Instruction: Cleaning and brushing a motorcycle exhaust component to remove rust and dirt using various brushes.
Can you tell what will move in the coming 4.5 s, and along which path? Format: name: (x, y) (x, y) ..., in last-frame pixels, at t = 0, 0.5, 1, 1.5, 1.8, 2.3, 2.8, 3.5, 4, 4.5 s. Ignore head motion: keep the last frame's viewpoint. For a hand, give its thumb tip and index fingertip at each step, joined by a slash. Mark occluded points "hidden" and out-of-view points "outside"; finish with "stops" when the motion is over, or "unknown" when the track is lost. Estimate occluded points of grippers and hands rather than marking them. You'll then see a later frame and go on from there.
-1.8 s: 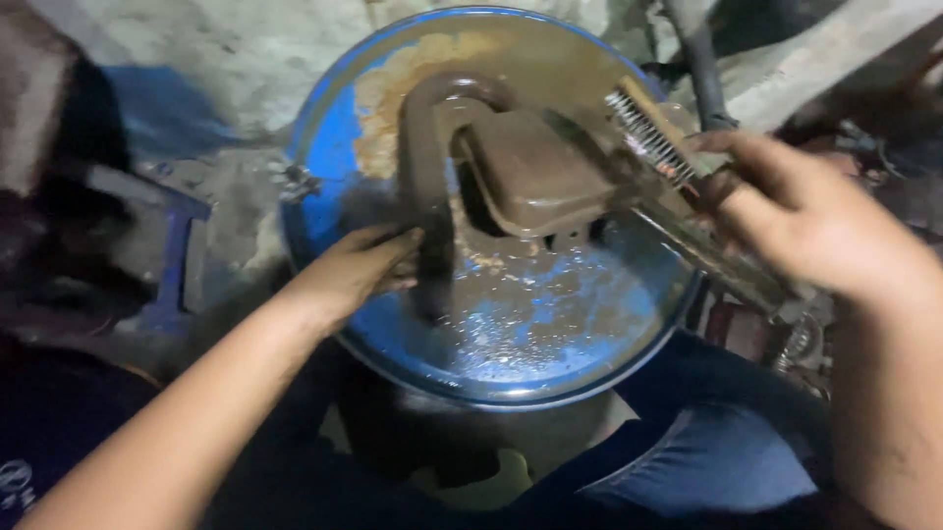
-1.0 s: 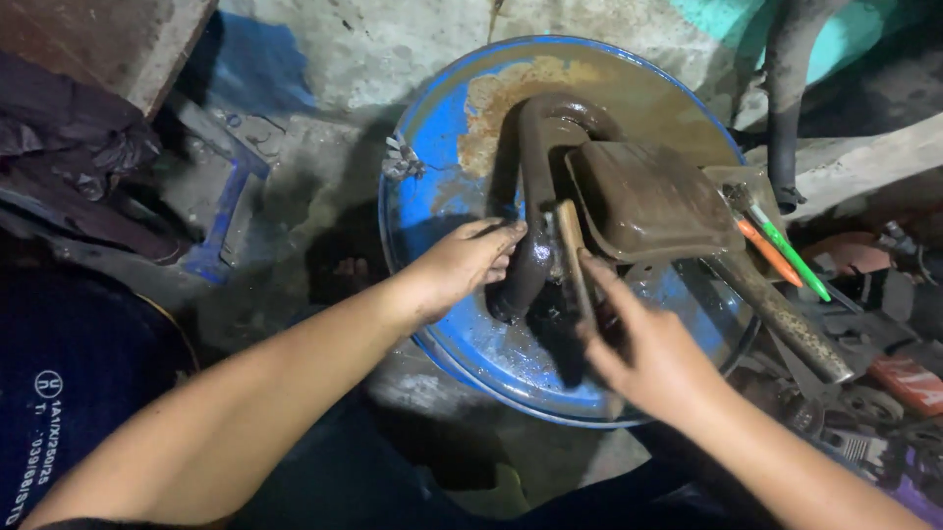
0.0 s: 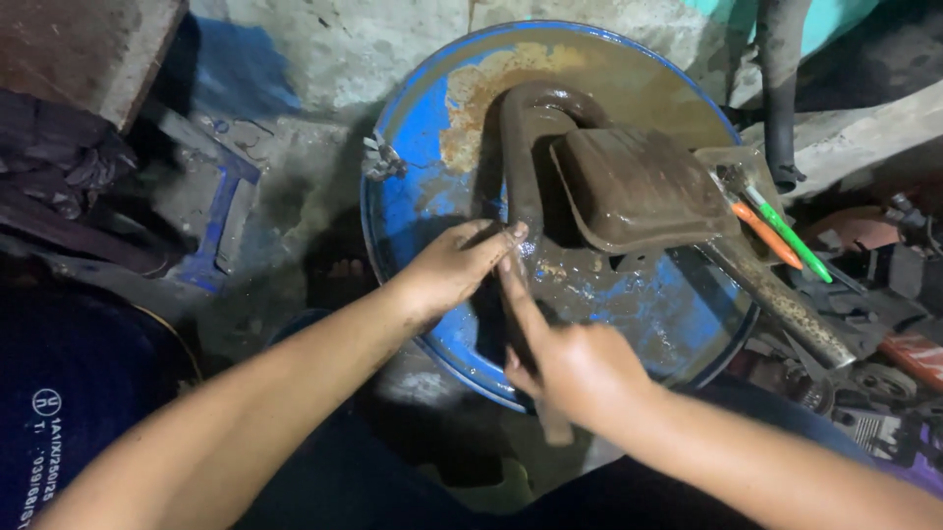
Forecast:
wooden-handled wire brush: (530, 346) (539, 319) (570, 310) (564, 317) (565, 299) (569, 316) (564, 301) (565, 311) (576, 291) (592, 256)
left hand: (524, 227)/(525, 236) (516, 211)/(504, 233) (511, 213)/(512, 237) (517, 233)/(504, 230) (513, 230)/(501, 228) (531, 227)/(510, 225) (520, 235)/(510, 232) (535, 226)/(511, 222) (528, 212)/(528, 234) (493, 208)/(498, 226)
right hand: (517, 360)/(506, 271) (533, 333)/(516, 251) (557, 325)/(524, 311) (552, 331)/(518, 318) (554, 315)/(534, 299) (555, 329)/(531, 315) (552, 318)/(532, 305) (556, 319)/(526, 310) (558, 307)/(539, 301) (571, 274)/(551, 246)

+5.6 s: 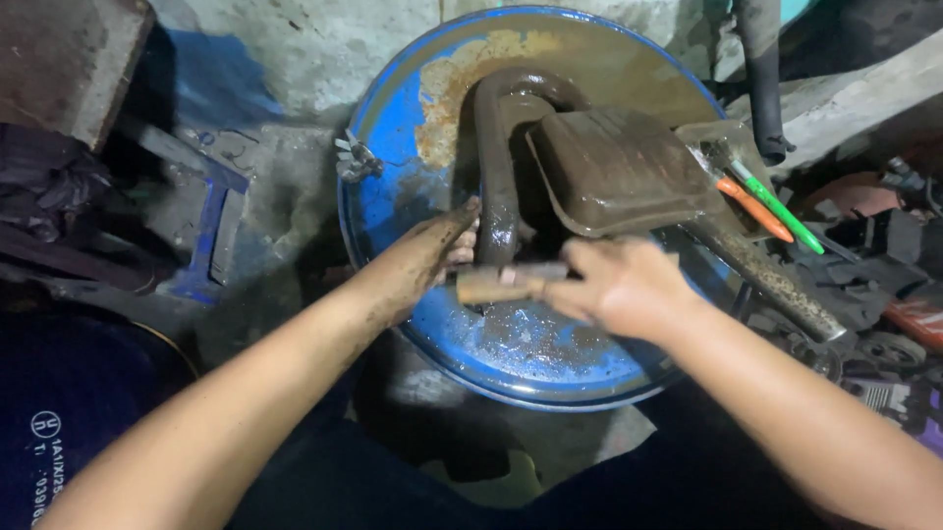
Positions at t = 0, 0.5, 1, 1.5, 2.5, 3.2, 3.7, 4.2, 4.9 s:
wooden-handled wire brush: (560, 277) (576, 252) (558, 283) (557, 296) (583, 254) (572, 282) (567, 262) (589, 244) (561, 281)
left hand: (484, 208)/(497, 214) (486, 249)/(488, 217) (472, 215)/(482, 223) (454, 183)/(481, 197) (452, 170)/(481, 212) (469, 173)/(464, 213) (483, 160)/(499, 208) (474, 180)/(485, 216) (466, 173)/(473, 213)
right hand: (555, 288)/(552, 292) (555, 269)/(537, 245) (540, 303)/(528, 293) (539, 310)/(515, 301) (564, 274)/(540, 248) (557, 294)/(533, 287) (556, 283)/(551, 271) (576, 265)/(558, 246) (550, 296)/(524, 284)

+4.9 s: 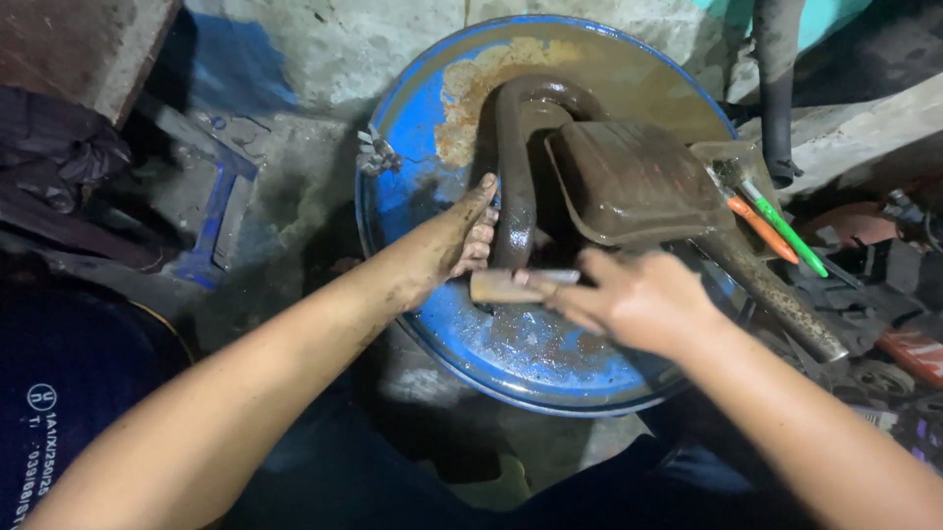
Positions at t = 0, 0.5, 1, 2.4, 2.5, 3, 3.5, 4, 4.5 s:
wooden-handled wire brush: (575, 286) (586, 272) (585, 259) (596, 267) (587, 291) (584, 300) (586, 286) (578, 290) (532, 328)
left hand: (487, 173)/(489, 213) (490, 174)/(498, 210) (491, 160)/(505, 202) (486, 171)/(502, 209) (486, 171)/(502, 212) (489, 174)/(497, 215) (487, 182)/(493, 214) (487, 165)/(501, 212) (479, 196)/(488, 212)
right hand: (563, 300)/(538, 286) (570, 284)/(556, 271) (568, 279)/(561, 260) (576, 286)/(561, 263) (572, 306)/(560, 298) (564, 312)/(547, 309) (572, 304)/(552, 294) (560, 298)/(547, 243) (520, 308)/(559, 230)

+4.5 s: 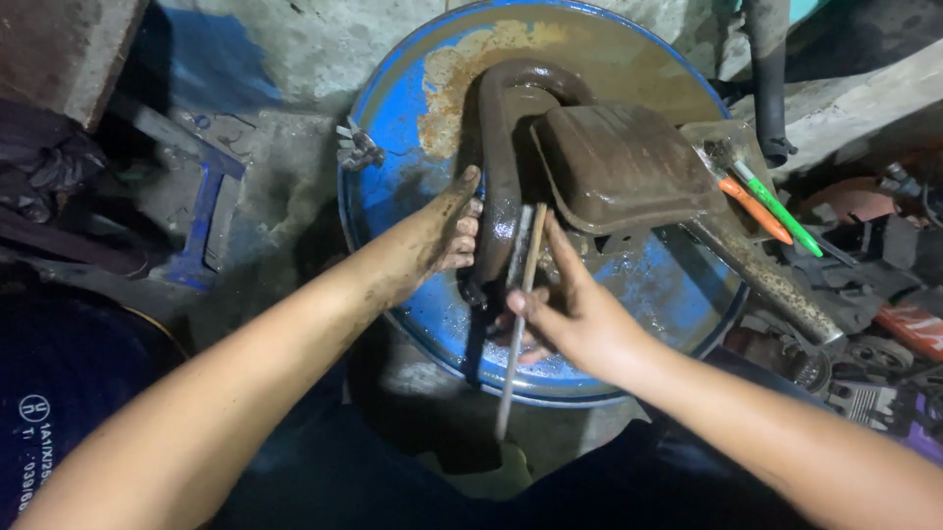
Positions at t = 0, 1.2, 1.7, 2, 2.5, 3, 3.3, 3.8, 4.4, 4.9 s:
wooden-handled wire brush: (520, 317) (508, 324) (509, 336) (514, 311) (506, 333) (515, 306) (516, 308) (515, 296) (509, 303) (512, 303)
left hand: (466, 186)/(476, 201) (512, 237)/(492, 206) (519, 235)/(497, 210) (519, 232)/(497, 206) (523, 235)/(502, 208) (525, 236)/(500, 207) (516, 237)/(490, 209) (512, 239)/(488, 211) (522, 239)/(497, 210) (511, 240)/(487, 211)
right hand: (506, 298)/(545, 217) (495, 295)/(535, 246) (495, 315)/(533, 251) (503, 288)/(546, 221) (492, 307)/(531, 250) (500, 290)/(544, 225) (503, 297)/(549, 220) (498, 294)/(561, 190) (496, 294)/(541, 201) (501, 296)/(544, 195)

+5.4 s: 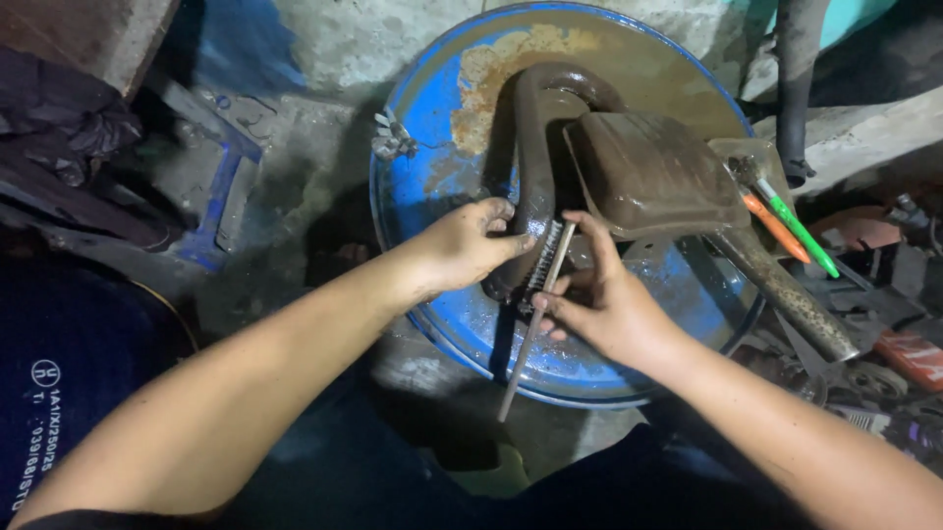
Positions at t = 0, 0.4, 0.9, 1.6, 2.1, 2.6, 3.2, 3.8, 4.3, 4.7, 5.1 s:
wooden-handled wire brush: (535, 317) (526, 321) (527, 315) (529, 313) (523, 322) (522, 343) (523, 309) (516, 346) (514, 361) (514, 330) (512, 366)
left hand: (546, 238)/(521, 209) (542, 243)/(516, 215) (557, 244)/(530, 211) (540, 240)/(516, 211) (543, 237)/(519, 208) (541, 239)/(514, 212) (558, 238)/(529, 210) (548, 240)/(534, 222) (551, 241)/(520, 215) stops
right hand: (537, 305)/(564, 215) (533, 313)/(554, 224) (532, 297)/(565, 224) (536, 293)/(564, 224) (532, 297)/(559, 222) (525, 314)/(547, 245) (532, 282)/(559, 219) (518, 328)/(536, 257) (517, 336)/(531, 269) (517, 309)/(542, 228) (522, 336)/(538, 270)

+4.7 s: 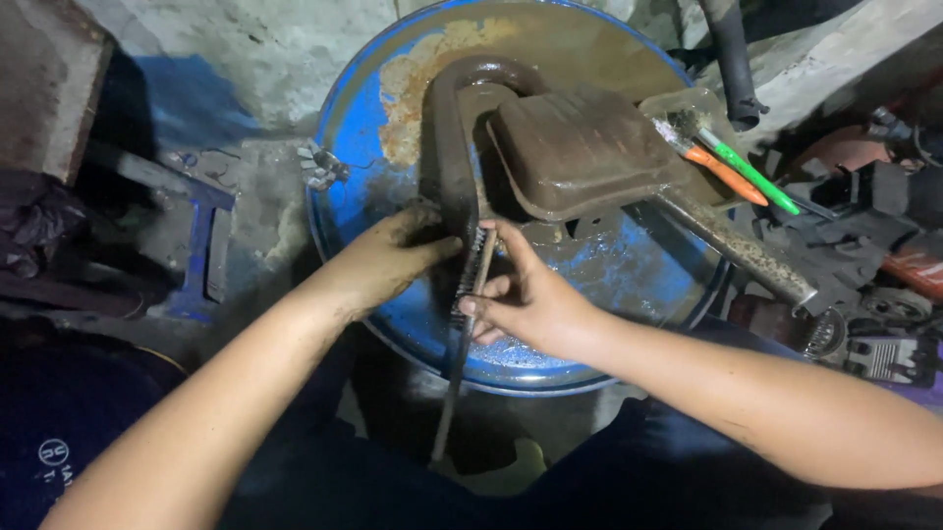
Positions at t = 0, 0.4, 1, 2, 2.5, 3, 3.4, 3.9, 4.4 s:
wooden-handled wire brush: (464, 333) (475, 367) (478, 323) (481, 362) (483, 354) (481, 322) (483, 334) (482, 301) (480, 317)
right hand: (460, 312)/(478, 226) (475, 336)/(489, 267) (470, 297)/(488, 225) (473, 329)/(482, 263) (474, 326)/(485, 254) (480, 291)/(497, 215) (479, 303)/(492, 229) (482, 279)/(501, 201) (478, 288)/(492, 210)

